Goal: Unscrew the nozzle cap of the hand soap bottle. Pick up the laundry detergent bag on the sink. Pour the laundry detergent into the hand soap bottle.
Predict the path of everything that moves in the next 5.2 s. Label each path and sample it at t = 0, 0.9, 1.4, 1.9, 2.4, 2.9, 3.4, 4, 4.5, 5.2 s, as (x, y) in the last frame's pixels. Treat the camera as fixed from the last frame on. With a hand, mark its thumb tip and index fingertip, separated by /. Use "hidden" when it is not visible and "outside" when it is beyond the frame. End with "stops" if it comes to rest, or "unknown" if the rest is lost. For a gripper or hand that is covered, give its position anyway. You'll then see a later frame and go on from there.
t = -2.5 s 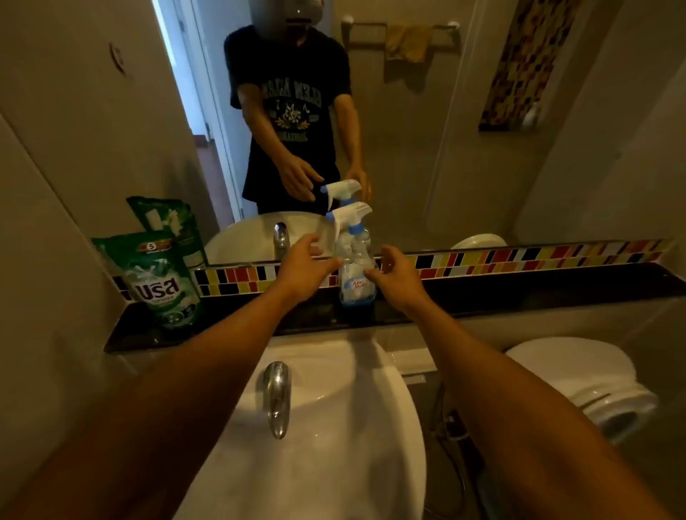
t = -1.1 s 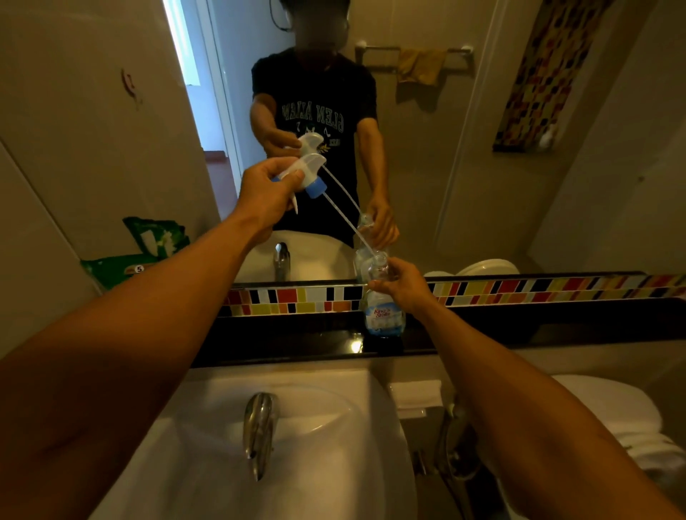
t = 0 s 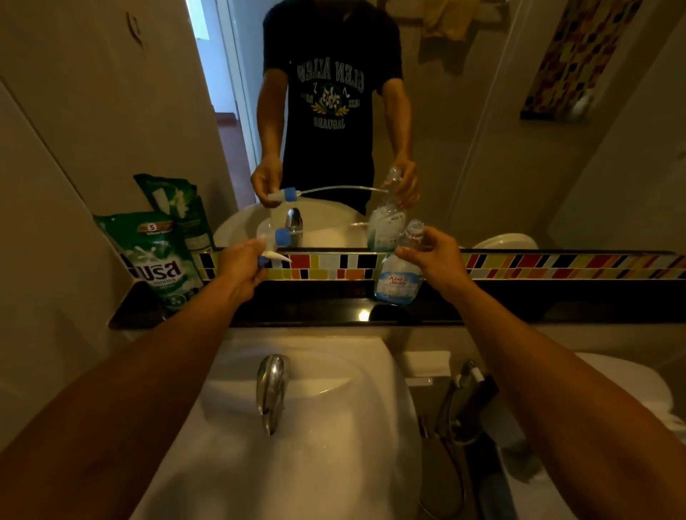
clear spray bottle with blue label: (401, 270) (346, 273) stops
white and blue spray nozzle cap: (271, 242) (290, 290) (287, 291) (283, 291) (280, 291) (280, 291) hidden hidden hidden hidden
green laundry detergent pouch: (153, 261) (153, 261) (153, 261) (153, 261) (138, 257) (138, 264) (187, 250) (280, 258) (289, 252) (293, 247)
left hand: (263, 244)/(268, 248) (284, 296)/(286, 293) (281, 295)/(280, 288) (165, 286)/(169, 274) (113, 273)/(115, 245) (127, 269)/(121, 262) (173, 237)/(172, 226) (261, 223)/(260, 202) (269, 216)/(274, 195) (275, 211)/(281, 186)
right hand: (399, 251)/(405, 235) (340, 258)/(344, 238) (344, 262)/(359, 244) (235, 274)/(238, 260) (193, 261)/(191, 242) (193, 262)/(186, 263) (246, 256)/(240, 254) (323, 260)/(319, 247) (322, 260)/(319, 251) (320, 259)/(321, 245)

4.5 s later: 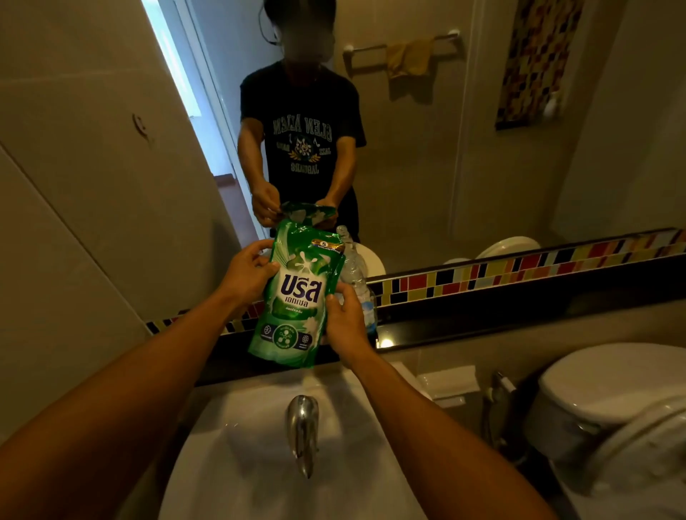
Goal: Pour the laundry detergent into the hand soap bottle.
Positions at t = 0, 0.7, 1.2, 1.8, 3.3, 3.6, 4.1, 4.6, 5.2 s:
green laundry detergent pouch: (298, 294) (300, 288) (299, 287) (294, 287) (291, 283) (289, 282) stops
left hand: (277, 264)/(278, 245) (281, 258)/(283, 236) (283, 254)/(284, 232) (280, 253)/(281, 231) (279, 245)/(280, 225) (277, 244)/(281, 223) (276, 241)/(281, 221) stops
right hand: (331, 296)/(326, 288) (328, 294)/(327, 282) (327, 293)/(328, 283) (324, 293)/(325, 283) (321, 289)/(322, 282) stops

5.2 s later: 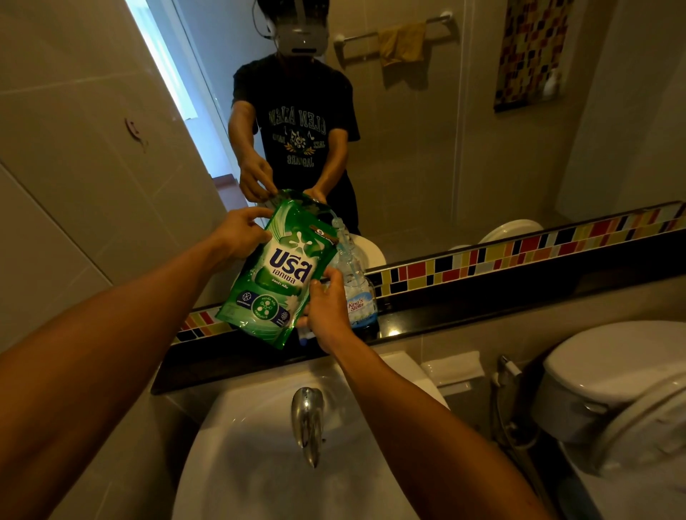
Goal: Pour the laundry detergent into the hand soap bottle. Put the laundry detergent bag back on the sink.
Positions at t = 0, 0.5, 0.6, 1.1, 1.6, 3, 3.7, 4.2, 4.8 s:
green laundry detergent pouch: (280, 273) (279, 274) (279, 274) (280, 273) (279, 273) (297, 282) (310, 313) (255, 314) (165, 328)
left hand: (268, 233)/(273, 213) (268, 234)/(272, 213) (268, 233)/(272, 213) (269, 232)/(273, 212) (269, 231)/(274, 211) (277, 251)/(278, 229) (281, 295)/(284, 284) (223, 311)/(218, 304) (133, 343)/(130, 332)
right hand: (313, 281)/(315, 271) (313, 281)/(314, 270) (311, 281)/(314, 269) (313, 280)/(314, 270) (311, 280)/(314, 269) (328, 287)/(328, 274) (340, 304)/(334, 301) (291, 298)/(283, 299) (204, 313)/(194, 312)

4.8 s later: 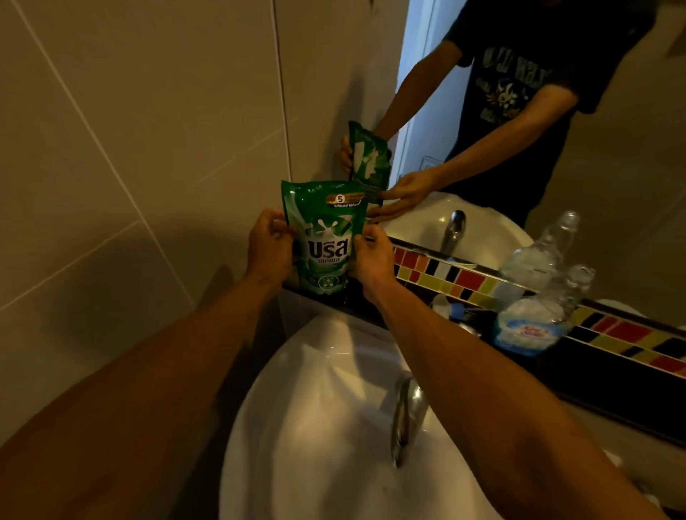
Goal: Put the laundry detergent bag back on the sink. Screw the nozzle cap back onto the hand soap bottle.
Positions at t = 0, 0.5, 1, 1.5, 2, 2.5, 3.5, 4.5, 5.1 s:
clear spray bottle with blue label: (539, 317) (539, 317) (539, 317) (539, 317) (530, 317) (540, 337) (568, 348) (545, 330) (539, 341)
white and blue spray nozzle cap: (447, 309) (447, 309) (447, 309) (447, 309) (448, 308) (428, 291) (414, 193) (578, 200) (592, 219)
green laundry detergent pouch: (325, 237) (311, 231) (308, 224) stops
left hand: (289, 234)/(294, 223) (274, 235)/(276, 217) (360, 291)/(351, 277) (444, 318)/(429, 293) (462, 315)/(448, 295) (433, 299)/(428, 291) (419, 204)/(413, 188) (575, 220)/(587, 172) (578, 237)/(606, 190)
right hand: (361, 240)/(352, 233) (341, 238)/(336, 229) (430, 297)/(432, 286) (550, 329)/(580, 318) (548, 309)/(560, 283) (557, 313)/(569, 291) (568, 330)/(580, 299) (549, 307)/(561, 272) (552, 306)/(555, 275)

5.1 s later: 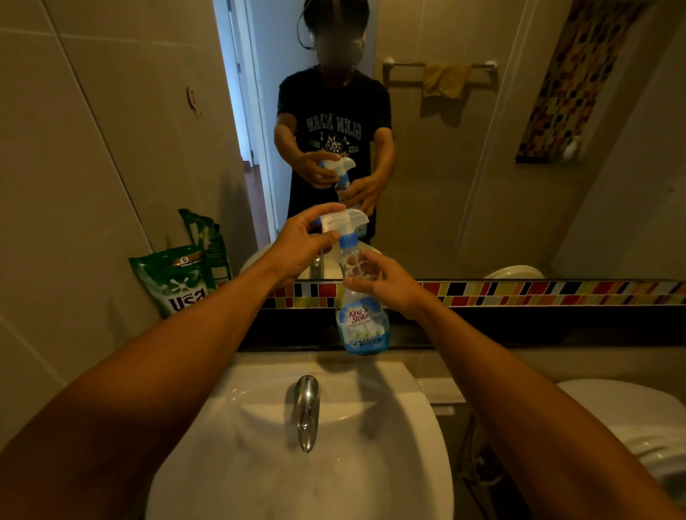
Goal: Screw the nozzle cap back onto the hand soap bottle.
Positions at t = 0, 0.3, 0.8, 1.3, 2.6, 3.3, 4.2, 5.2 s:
left hand: (338, 236)/(342, 207) (352, 235)/(340, 206) (350, 236)/(338, 203) (346, 238)/(338, 206) (348, 233)/(334, 205) (340, 235)/(332, 205) stops

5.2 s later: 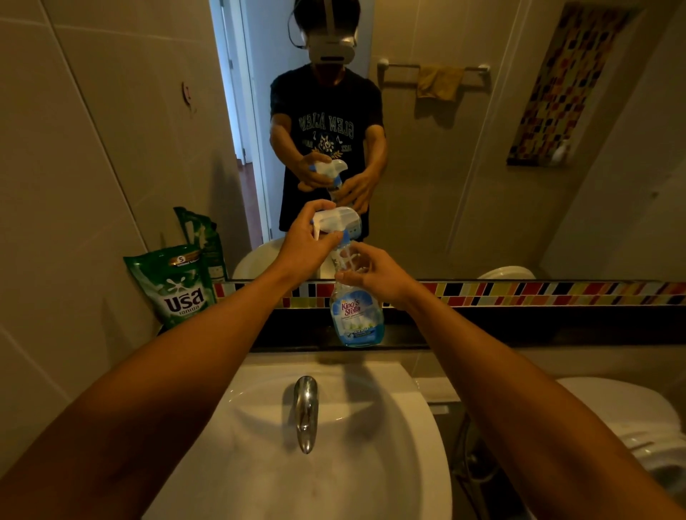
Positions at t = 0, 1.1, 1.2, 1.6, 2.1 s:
clear spray bottle with blue label: (355, 301) (351, 310) (351, 309) (368, 303) (378, 302)
white and blue spray nozzle cap: (338, 223) (340, 229) (343, 229) (365, 243) (383, 252)
left hand: (340, 233)/(333, 205) (350, 242)/(341, 212) (352, 244)/(338, 206) (349, 287)/(345, 273) (367, 321)/(367, 298)
right hand: (338, 275)/(340, 254) (341, 285)/(337, 265) (342, 285)/(341, 267) (360, 288)/(362, 267) (375, 289)/(377, 268)

